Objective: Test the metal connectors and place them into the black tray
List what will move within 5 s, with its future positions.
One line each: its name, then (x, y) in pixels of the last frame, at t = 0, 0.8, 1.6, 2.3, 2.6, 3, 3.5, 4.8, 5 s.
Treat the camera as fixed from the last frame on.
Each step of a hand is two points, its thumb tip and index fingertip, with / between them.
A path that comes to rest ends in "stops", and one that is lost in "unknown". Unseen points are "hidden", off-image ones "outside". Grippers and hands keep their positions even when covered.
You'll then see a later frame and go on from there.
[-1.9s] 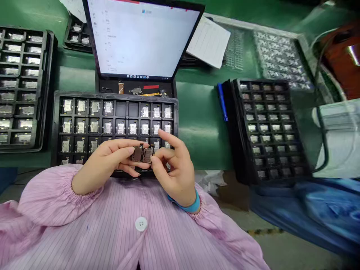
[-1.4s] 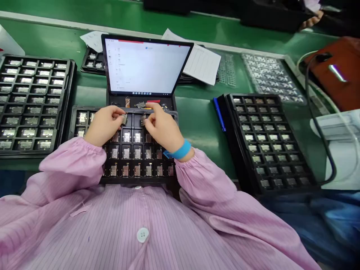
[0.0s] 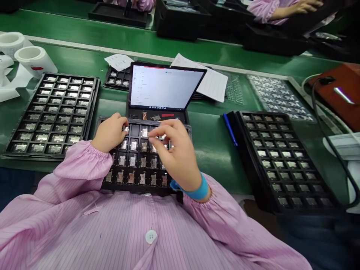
small metal connector: (125, 129) (160, 152) (164, 162) (164, 161) (162, 161) (162, 161) (121, 126) (125, 130) (126, 130)
small metal connector: (152, 140) (174, 157) (178, 164) (177, 163) (177, 161) (176, 162) (173, 140) (139, 132) (136, 131)
small metal connector: (117, 128) (117, 128) (117, 128) (117, 128) (117, 128) (117, 128) hidden hidden (124, 143)
left hand: (126, 131)/(126, 127) (162, 153)/(159, 144) (159, 161)/(159, 159) (161, 162)/(162, 158) (161, 162)/(162, 156) (160, 163)/(164, 154) (120, 130)/(122, 123) (105, 128)/(106, 122) (108, 132)/(112, 123)
right hand: (154, 136)/(149, 137) (170, 157)/(175, 164) (176, 162)/(184, 170) (176, 162)/(185, 170) (179, 159)/(183, 170) (179, 159)/(181, 170) (176, 141)/(177, 150) (114, 127)/(109, 125) (128, 145)/(121, 148)

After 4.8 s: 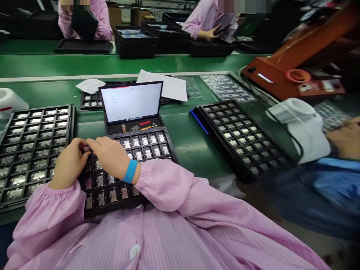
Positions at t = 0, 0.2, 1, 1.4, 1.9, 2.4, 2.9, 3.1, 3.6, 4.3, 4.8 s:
small metal connector: (85, 149) (88, 150) (152, 176) (154, 179) (152, 179) (149, 179) (148, 179) (147, 179) (87, 151) stops
small metal connector: hidden (105, 161) (162, 173) (164, 176) (160, 178) (158, 177) (157, 177) (155, 176) (119, 162) (97, 151) (97, 151)
left hand: (88, 151)/(88, 144) (90, 154)/(93, 144) (150, 174)/(144, 166) (149, 176)/(148, 167) (147, 178)/(148, 168) (145, 177)/(145, 166) (144, 176)/(144, 166) (143, 177)/(143, 165) (92, 150)/(82, 142) (79, 159)/(73, 154) unknown
right hand: (95, 148)/(90, 147) (111, 162)/(105, 166) (163, 173)/(168, 179) (166, 177)/(172, 184) (161, 178)/(168, 185) (161, 177)/(166, 184) (160, 177)/(166, 184) (158, 175)/(164, 183) (123, 163)/(128, 168) (130, 149)/(136, 153) (199, 140)/(197, 138)

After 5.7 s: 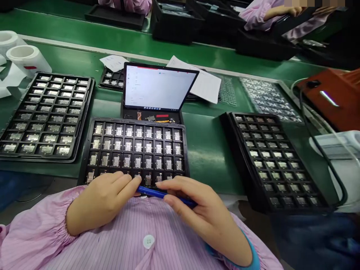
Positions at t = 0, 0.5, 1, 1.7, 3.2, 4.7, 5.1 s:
blue marker pen: (166, 196) (161, 222) (219, 190) (124, 137) (130, 138) (140, 138) (146, 139)
blue pen cap: (139, 189) (121, 209) (91, 135) (81, 143) stops
left hand: (133, 190)/(138, 179) (111, 201)/(106, 202) (99, 140)/(97, 132) (99, 145)/(87, 146) (98, 146)/(87, 148) stops
right hand: (165, 195)/(157, 188) (144, 228)/(130, 231) (232, 191)/(212, 165) (113, 133)/(112, 137) (126, 134)/(124, 134) (137, 135)/(134, 136) (142, 135)/(139, 135)

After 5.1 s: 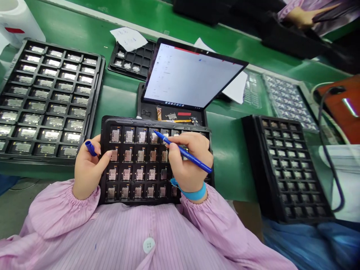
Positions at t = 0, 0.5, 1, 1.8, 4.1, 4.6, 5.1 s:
black compartment tray: (158, 162) (157, 162) (156, 165) (152, 168) hidden hidden hidden
blue marker pen: (183, 152) (187, 151) (196, 151) (220, 154) (245, 175) (241, 173) (235, 174)
right hand: (173, 143)/(169, 142) (179, 144)/(175, 144) (188, 144)/(184, 145) (213, 147)/(207, 147) (231, 162)/(232, 159) (222, 161)/(221, 163) (214, 160)/(214, 163)

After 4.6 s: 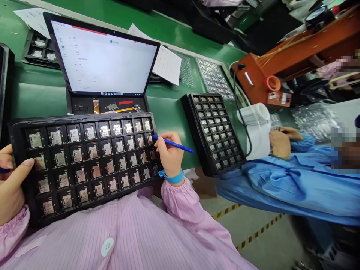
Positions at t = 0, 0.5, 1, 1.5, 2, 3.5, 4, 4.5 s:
black compartment tray: hidden hidden (93, 162) (95, 159) (93, 157) (86, 156) (82, 158) (79, 158)
blue marker pen: (172, 144) (165, 145) (153, 146) (137, 150) (122, 152) (84, 159) (62, 166) (69, 191)
blue pen cap: hidden hidden outside outside outside (8, 161) stops
right hand: (158, 138)/(159, 140) (149, 139)/(149, 141) (138, 140)/(137, 143) (120, 144)/(120, 146) (105, 147)/(105, 149) (63, 155)/(61, 155) (46, 163)/(38, 161) (54, 187)/(43, 188)

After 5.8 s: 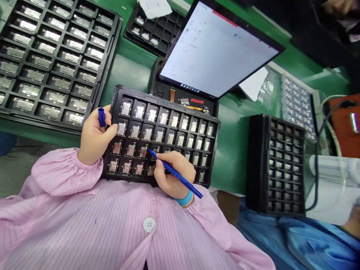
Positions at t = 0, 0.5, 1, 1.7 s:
blue marker pen: (175, 173) (189, 178) (194, 180) (196, 177)
right hand: (158, 160)/(155, 159) (170, 162)/(169, 162) (177, 164)/(176, 164) (182, 164)/(180, 162)

